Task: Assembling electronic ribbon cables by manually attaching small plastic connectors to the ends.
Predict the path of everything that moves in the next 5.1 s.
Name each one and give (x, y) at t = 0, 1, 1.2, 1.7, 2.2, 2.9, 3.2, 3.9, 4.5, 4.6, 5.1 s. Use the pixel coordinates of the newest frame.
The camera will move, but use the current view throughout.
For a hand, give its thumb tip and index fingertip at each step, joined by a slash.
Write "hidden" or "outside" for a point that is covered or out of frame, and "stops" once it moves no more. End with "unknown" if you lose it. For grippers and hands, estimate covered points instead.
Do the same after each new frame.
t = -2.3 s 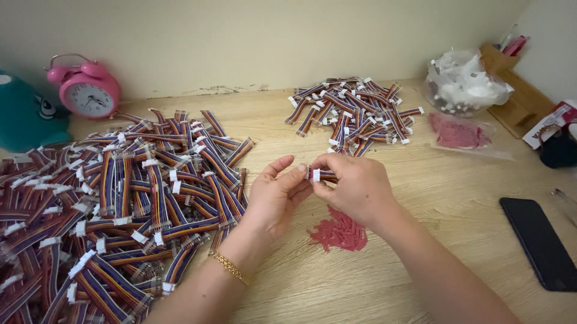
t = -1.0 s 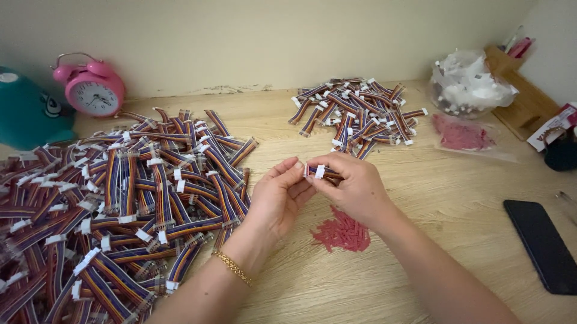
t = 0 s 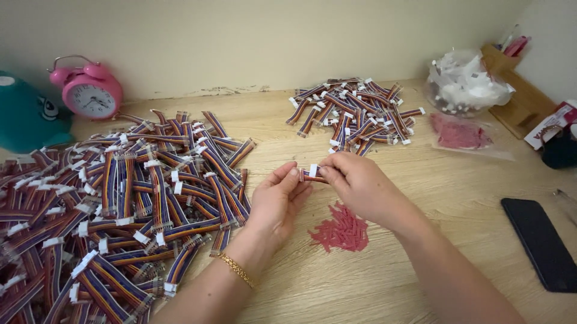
ribbon cable with white connector: (311, 177) (302, 172) (302, 170) (290, 166) hidden hidden hidden hidden hidden hidden hidden
ribbon cable with white connector: (320, 171) (313, 173) (316, 173) (326, 154) (288, 127) (297, 119) (328, 90) (371, 142) (354, 142) (356, 149) (313, 225)
ribbon cable with white connector: (297, 112) (297, 112) (297, 112) (297, 112) (299, 112) (301, 113) (302, 114) (323, 157) (322, 167) (320, 167) (313, 165)
left hand: (296, 172)/(295, 165) (299, 169)/(298, 161) (296, 166)/(294, 160) (270, 148)/(268, 134) (171, 133)/(170, 126) (288, 173)/(297, 155) (292, 158)/(272, 131) (300, 170)/(304, 159) (304, 178)/(305, 166) (300, 177)/(301, 167) (296, 175)/(297, 166)
right hand: (324, 169)/(319, 172) (316, 172)/(315, 177) (322, 173)/(320, 177) (324, 180)/(321, 158) (295, 128)/(281, 122) (308, 121)/(300, 116) (305, 100)/(313, 95) (350, 137)/(346, 151) (341, 157)/(338, 145) (344, 156)/(346, 137) (310, 240)/(325, 233)

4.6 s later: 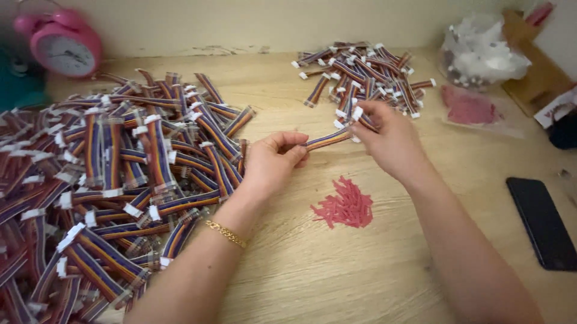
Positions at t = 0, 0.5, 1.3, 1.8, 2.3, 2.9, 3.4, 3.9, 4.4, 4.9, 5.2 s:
ribbon cable with white connector: (366, 121) (318, 200) (338, 155) (350, 133) (353, 136) (350, 141) (357, 146) (346, 152) (350, 151) (348, 156) (347, 157)
ribbon cable with white connector: (326, 140) (320, 136) (325, 141) (327, 145) (332, 151) (328, 152) (335, 161) (323, 158) stops
left hand: (304, 150)/(305, 138) (300, 147)/(301, 138) (300, 147)/(302, 138) (319, 153)/(319, 141) (324, 153)/(324, 152) (323, 151)/(326, 150) (328, 150)/(330, 156) (324, 145)/(323, 153) (317, 153)/(316, 136) (321, 156)/(313, 139) (319, 153)/(310, 138)
right hand: (353, 128)/(355, 107) (314, 215)/(330, 208) (327, 174)/(325, 171) (339, 143)/(337, 144) (336, 144)/(337, 143) (333, 144)/(329, 143) (334, 147)/(331, 141) (328, 159)/(326, 136) (331, 162)/(328, 145) (331, 166)/(326, 149) (328, 164)/(323, 147)

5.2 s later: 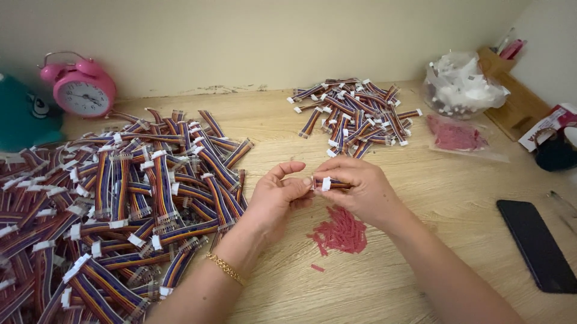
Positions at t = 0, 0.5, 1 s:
left hand: (311, 180)/(302, 167) (300, 174)/(299, 164) (310, 180)/(312, 171)
right hand: (318, 191)/(313, 175) (329, 176)/(322, 162) (326, 182)/(326, 185)

